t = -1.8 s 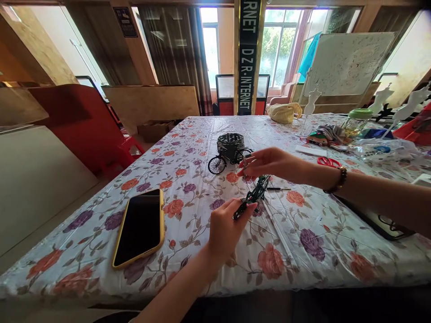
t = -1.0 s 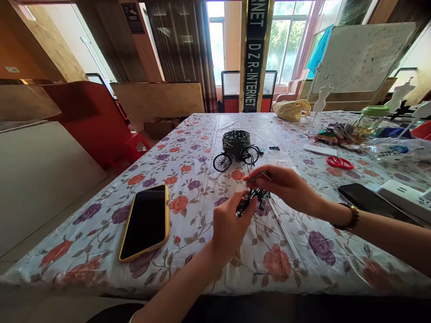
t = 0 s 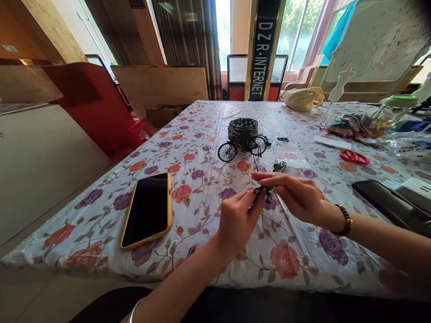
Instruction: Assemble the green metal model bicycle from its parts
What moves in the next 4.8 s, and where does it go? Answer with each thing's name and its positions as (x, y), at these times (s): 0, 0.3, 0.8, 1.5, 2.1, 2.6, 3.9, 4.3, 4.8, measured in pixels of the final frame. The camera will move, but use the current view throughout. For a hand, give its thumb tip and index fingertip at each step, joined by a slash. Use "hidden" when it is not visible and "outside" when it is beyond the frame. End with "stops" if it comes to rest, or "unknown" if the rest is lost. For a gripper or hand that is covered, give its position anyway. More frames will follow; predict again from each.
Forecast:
green metal model bicycle: (265, 188) (266, 191) (266, 189) (267, 191) (273, 194) (266, 189) (259, 177) (257, 174) (253, 178)
left hand: (263, 198)/(261, 208) (262, 198)/(262, 207) (262, 198)/(262, 205) (267, 202)/(261, 206) (266, 202)/(264, 207) (262, 198)/(258, 207) (255, 190)/(252, 188) (244, 177)/(244, 174) (237, 170)/(235, 172)
right hand: (277, 192)/(260, 184) (275, 193)/(258, 187) (274, 194)/(259, 186) (264, 181)/(278, 188) (269, 190)/(294, 195) (262, 188)/(272, 191) (283, 144)/(281, 153) (289, 165)/(278, 159) (294, 172)/(281, 169)

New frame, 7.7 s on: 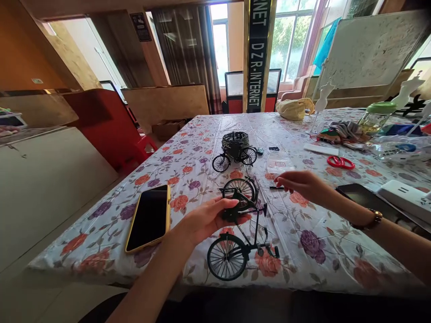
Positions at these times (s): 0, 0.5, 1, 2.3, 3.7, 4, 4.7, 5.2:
green metal model bicycle: (242, 226) (244, 219) (242, 222) (254, 211) (263, 207) stops
left hand: (236, 204)/(237, 204) (239, 198)/(244, 196) (237, 201)/(240, 201) (252, 189)/(257, 188) (264, 188)/(270, 190) stops
right hand: (279, 181)/(276, 186) (271, 180)/(260, 191) (271, 186)/(267, 191) (263, 175)/(265, 179) (264, 180)/(264, 183) (266, 184)/(264, 186) (274, 181)/(268, 179) (270, 177)/(267, 177)

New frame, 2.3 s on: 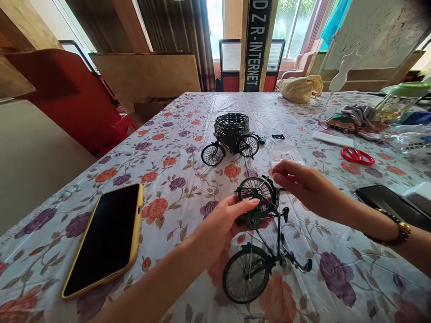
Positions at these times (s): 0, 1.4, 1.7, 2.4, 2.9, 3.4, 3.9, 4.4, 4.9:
green metal model bicycle: (261, 235) (274, 229) (274, 229) (272, 226) (273, 226) (272, 228) stops
left hand: (259, 201)/(264, 198) (275, 198)/(283, 200) (276, 198)/(283, 199) (275, 197)/(279, 199) (275, 197)/(280, 198) stops
right hand: (275, 180)/(276, 184) (275, 186)/(274, 189) (276, 192)/(274, 193) (289, 188)/(281, 185) (284, 182)/(280, 182) (274, 188)/(274, 192) (273, 192)/(272, 193) (274, 194)/(274, 196) (273, 190)/(273, 192)

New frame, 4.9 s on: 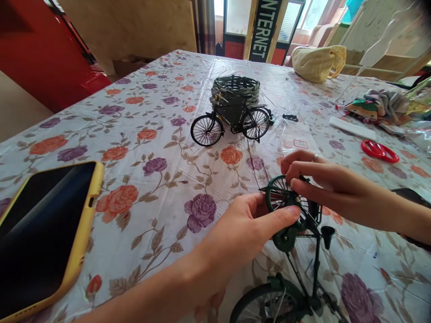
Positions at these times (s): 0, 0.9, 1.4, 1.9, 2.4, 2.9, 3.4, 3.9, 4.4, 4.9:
green metal model bicycle: (293, 253) (292, 250) (285, 248) (283, 248) (284, 249) (285, 246) (290, 228) (297, 227) (289, 227) (289, 227)
left hand: (305, 208)/(309, 204) (300, 204)/(310, 204) (296, 205)/(307, 213) (295, 204)/(306, 214) (294, 204)/(307, 208) (283, 188)/(293, 201) (267, 182)/(275, 179) (275, 210)/(275, 206) (268, 201)/(264, 206) (266, 158)/(265, 162)
right hand: (294, 190)/(291, 193) (291, 188)/(290, 195) (293, 189)/(290, 196) (296, 184)/(296, 193) (295, 189)/(294, 193) (292, 184)/(286, 185) (299, 171)/(292, 172) (314, 180)/(304, 181) (324, 160)/(313, 158) (324, 148)/(310, 149)

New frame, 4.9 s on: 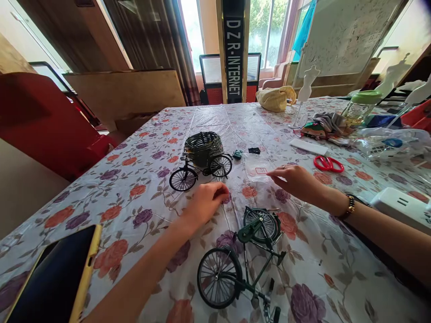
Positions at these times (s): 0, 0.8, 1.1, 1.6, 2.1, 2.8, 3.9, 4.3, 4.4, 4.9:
small clear plastic bag with red label: (260, 170) (259, 169) (256, 162) (259, 171) (261, 168) (264, 169) (266, 163) (271, 163) (267, 179) (267, 179)
left hand: (228, 196)/(230, 198) (247, 167)/(251, 170) (247, 169)/(245, 161) (249, 172)/(246, 162) (247, 172)/(246, 164) (248, 182)/(247, 180) (247, 181)/(245, 177) (250, 198)/(251, 200) (251, 199)/(251, 201) (245, 197)/(250, 201)
right hand: (274, 177)/(267, 178) (280, 184)/(266, 182) (272, 191)/(263, 186) (273, 173)/(270, 171) (274, 173)/(277, 164) (272, 176)/(276, 168) (275, 170)/(274, 164) (280, 167)/(282, 153) (277, 171)/(279, 156) (273, 207)/(267, 209)

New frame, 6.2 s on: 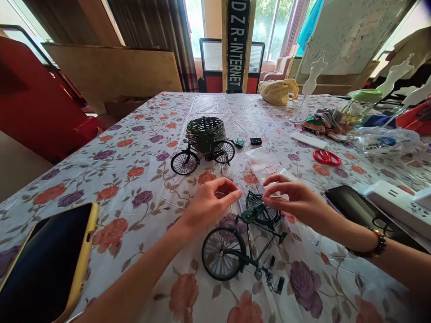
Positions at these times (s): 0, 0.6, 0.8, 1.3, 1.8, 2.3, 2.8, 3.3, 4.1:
green metal model bicycle: (248, 233) (248, 233) (248, 237) (248, 238) (250, 253) (256, 258) (258, 259) stops
left hand: (244, 192)/(241, 194) (247, 204)/(242, 204) (252, 208)/(246, 206) (251, 210)/(251, 208) (249, 217)/(247, 212) (260, 222)/(246, 208) (259, 223)/(255, 204) stops
right hand: (267, 203)/(264, 203) (267, 201)/(265, 201) (268, 200)/(267, 202) (272, 198)/(268, 199) (274, 199)/(271, 201) (274, 205)/(271, 209) (277, 210)/(271, 212) (274, 210)/(270, 211) (265, 214)/(263, 215)

